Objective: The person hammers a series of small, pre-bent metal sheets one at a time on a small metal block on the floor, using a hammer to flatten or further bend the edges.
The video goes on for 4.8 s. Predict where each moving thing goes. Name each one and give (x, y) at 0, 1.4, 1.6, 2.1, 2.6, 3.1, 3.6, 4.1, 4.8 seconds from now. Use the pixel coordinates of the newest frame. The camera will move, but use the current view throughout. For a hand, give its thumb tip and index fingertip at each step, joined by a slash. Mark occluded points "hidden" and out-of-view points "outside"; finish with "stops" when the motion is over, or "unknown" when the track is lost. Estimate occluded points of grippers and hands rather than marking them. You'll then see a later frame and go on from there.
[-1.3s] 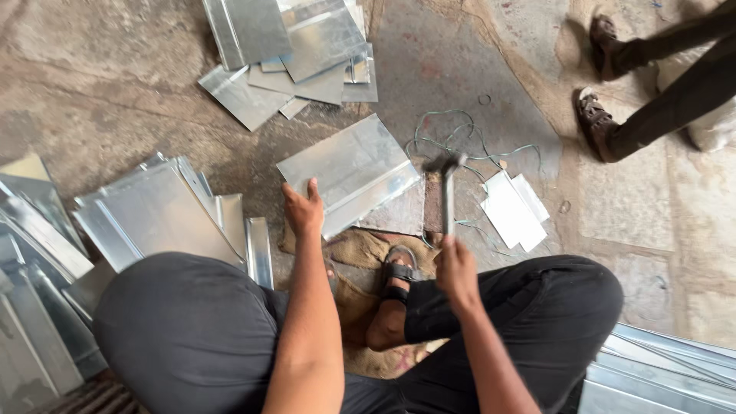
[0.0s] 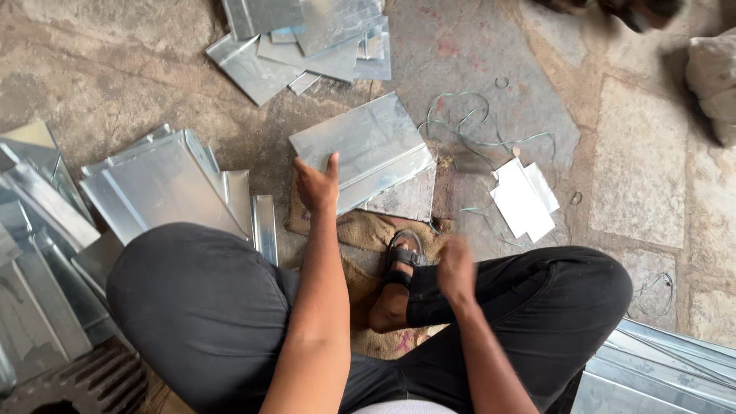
hammer: (451, 213) (433, 200) (513, 147) (455, 189) (434, 217) (564, 207) (610, 221) (505, 169) (509, 169)
pre-bent metal sheet: (362, 152) (362, 148) (367, 143) (367, 149) (371, 141) (374, 141) (375, 141) (372, 134) (376, 134)
left hand: (337, 159)/(303, 163) (339, 153)/(310, 160) (340, 152)/(311, 162) (342, 147)/(312, 154) (342, 146)/(314, 157) (346, 150)/(316, 159) (345, 148)/(321, 158) stops
right hand: (462, 231)/(454, 247) (450, 230)/(441, 239) (510, 218)/(494, 227) (456, 236)/(444, 244) (430, 240)/(425, 255) (490, 236)/(474, 240) (544, 266)/(523, 249) (503, 237)/(488, 250) (504, 247)/(482, 260)

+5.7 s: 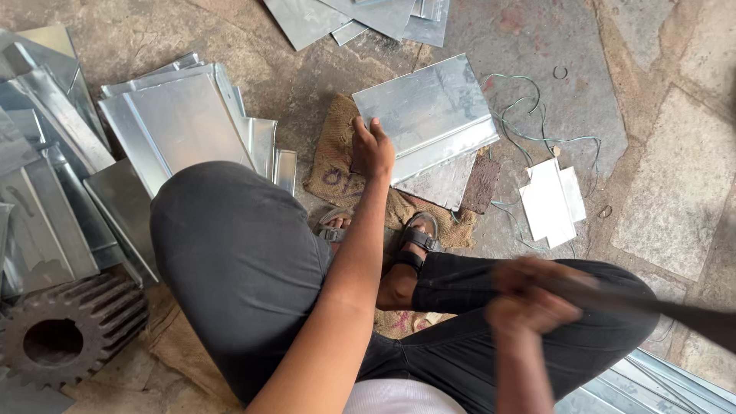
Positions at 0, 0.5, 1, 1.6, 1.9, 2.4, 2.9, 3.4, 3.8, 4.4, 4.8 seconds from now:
hammer: (644, 307) (671, 288) (454, 218) (424, 222) (499, 195) (435, 232) (458, 246) (455, 231) (457, 231) (455, 218) (456, 223)
pre-bent metal sheet: (425, 116) (424, 119) (418, 113) (410, 146) (417, 122) (419, 128) (418, 127) (418, 137) (419, 133) (422, 114) (422, 121)
left hand: (371, 120)/(360, 118) (372, 124)/(363, 126) (366, 121)/(356, 121) (359, 144)/(344, 147) (368, 128)/(341, 127) (364, 123)/(346, 123) (363, 128)/(345, 127) (371, 133)/(341, 127) (368, 126)/(328, 123) (375, 117)/(342, 117) (375, 123)/(338, 123)
right hand: (541, 302)/(533, 276) (622, 317)/(589, 289) (448, 257)/(440, 273) (436, 250)/(434, 243) (488, 259)/(483, 272) (436, 268)/(435, 269) (441, 276)/(439, 273) (440, 265)/(435, 260) (437, 255)/(438, 258) (435, 237)/(440, 245) (432, 242)/(436, 247)

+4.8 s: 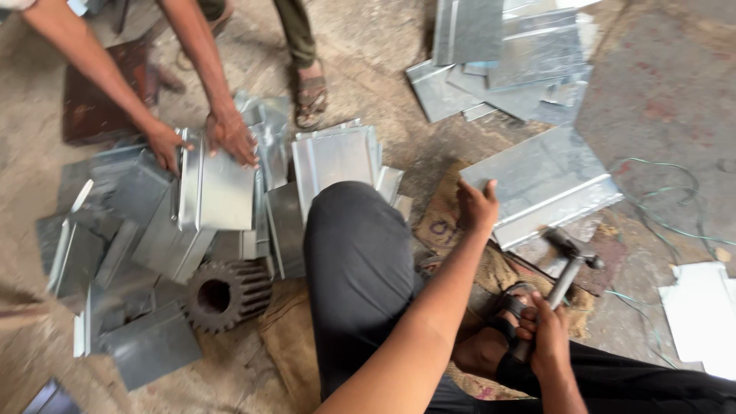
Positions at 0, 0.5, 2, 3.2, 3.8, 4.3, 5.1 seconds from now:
hammer: (563, 281) (546, 291) (544, 279) (550, 303) (603, 329) (576, 320) (577, 310)
pre-bent metal sheet: (541, 185) (514, 201) (510, 199) (555, 194) (539, 207) (528, 203) (483, 234)
left hand: (493, 182)/(460, 179) (473, 194)/(442, 189) (469, 196)/(439, 190) (534, 225)/(545, 219) (487, 235)/(497, 224) (484, 222)/(462, 199) (469, 178)/(490, 166)
right hand: (534, 294)/(538, 301) (520, 304)/(517, 304) (527, 305)/(539, 306) (553, 316)/(526, 312) (581, 326)/(574, 331) (552, 316)/(552, 323) (548, 310)/(548, 313)

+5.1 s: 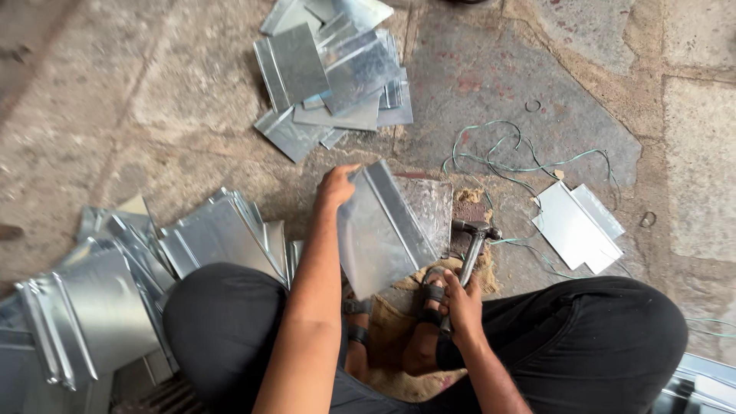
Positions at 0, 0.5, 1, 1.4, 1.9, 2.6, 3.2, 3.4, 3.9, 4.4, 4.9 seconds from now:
hammer: (470, 260) (472, 254) (467, 218) (451, 216) (461, 211) (461, 191) (444, 203) (471, 188) (440, 202) (474, 161) (476, 156)
pre-bent metal sheet: (382, 228) (353, 216) (361, 207) (363, 202) (365, 199) (363, 202) (360, 202) (363, 198) (363, 196) (371, 183) (378, 183)
left hand: (346, 185)/(359, 166) (387, 190)/(386, 165) (400, 189)/(398, 164) (405, 191)/(399, 161) (411, 200)/(409, 176) (405, 210)/(400, 179) (403, 205)/(400, 175) (405, 207)/(401, 176) (395, 210)/(402, 185) (405, 194)/(403, 168) (407, 191)/(407, 165)
right hand: (448, 273)/(452, 274) (450, 266)/(455, 270) (450, 261)/(458, 246) (447, 246)/(454, 242) (457, 236)/(457, 245) (458, 215)/(457, 228) (445, 219)/(454, 223) (467, 221)/(467, 229) (444, 224)/(452, 227) (466, 196)/(461, 205) (470, 187)/(467, 195)

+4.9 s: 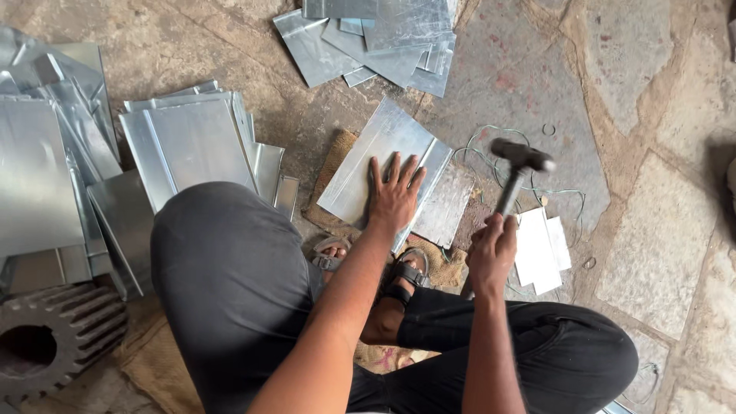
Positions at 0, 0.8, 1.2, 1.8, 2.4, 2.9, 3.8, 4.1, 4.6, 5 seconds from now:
hammer: (508, 193) (483, 202) (441, 220) (512, 214) (444, 216) (452, 214) (453, 238) (452, 239) (452, 217) (430, 239)
pre-bent metal sheet: (385, 173) (383, 165) (381, 177) (395, 176) (388, 159) (387, 147) (390, 160) (383, 157) stops
left hand: (412, 193)/(422, 167) (409, 195)/(418, 166) (406, 190)/(394, 144) (379, 172)/(344, 144) (373, 156)/(339, 143) (368, 158)/(339, 152) (368, 154)/(340, 153) (367, 152)/(339, 148) (366, 161)/(340, 157) (368, 159)/(342, 158)
right hand: (492, 221)/(481, 225) (473, 233)/(470, 238) (441, 242)/(448, 246) (489, 250)/(479, 254) (444, 235)/(449, 234) (448, 246)/(451, 250) (445, 258)/(443, 264) (447, 268)/(455, 263) (451, 250)/(447, 255) (438, 264)/(440, 265)

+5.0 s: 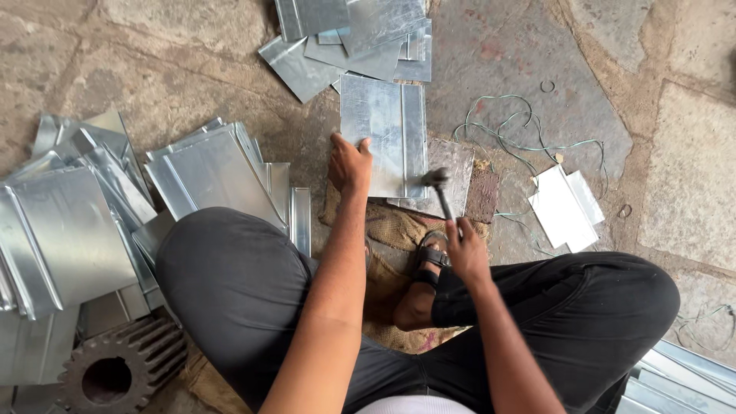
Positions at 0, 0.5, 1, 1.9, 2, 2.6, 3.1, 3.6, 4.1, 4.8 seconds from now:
hammer: (444, 204) (467, 207) (468, 215) (511, 204) (585, 219) (537, 173) (464, 203) (477, 200) (639, 227) (532, 176)
pre-bent metal sheet: (383, 137) (387, 140) (398, 144) (403, 140) (401, 136) stops
left hand: (369, 142)/(346, 147) (378, 154)/(347, 153) (389, 155)/(355, 156) (391, 151)/(354, 150) (390, 150)/(354, 150) (387, 146)/(355, 149) (387, 144)/(354, 145) (387, 149)/(354, 150) stops
right hand: (455, 225)/(460, 227) (467, 235)/(466, 235) (459, 239)/(466, 230) (508, 253)/(485, 261) (558, 267)/(508, 266) (526, 238)/(502, 257) (471, 238)/(460, 265) (474, 235)/(464, 253) (545, 236)/(519, 229) (493, 218)/(475, 225)

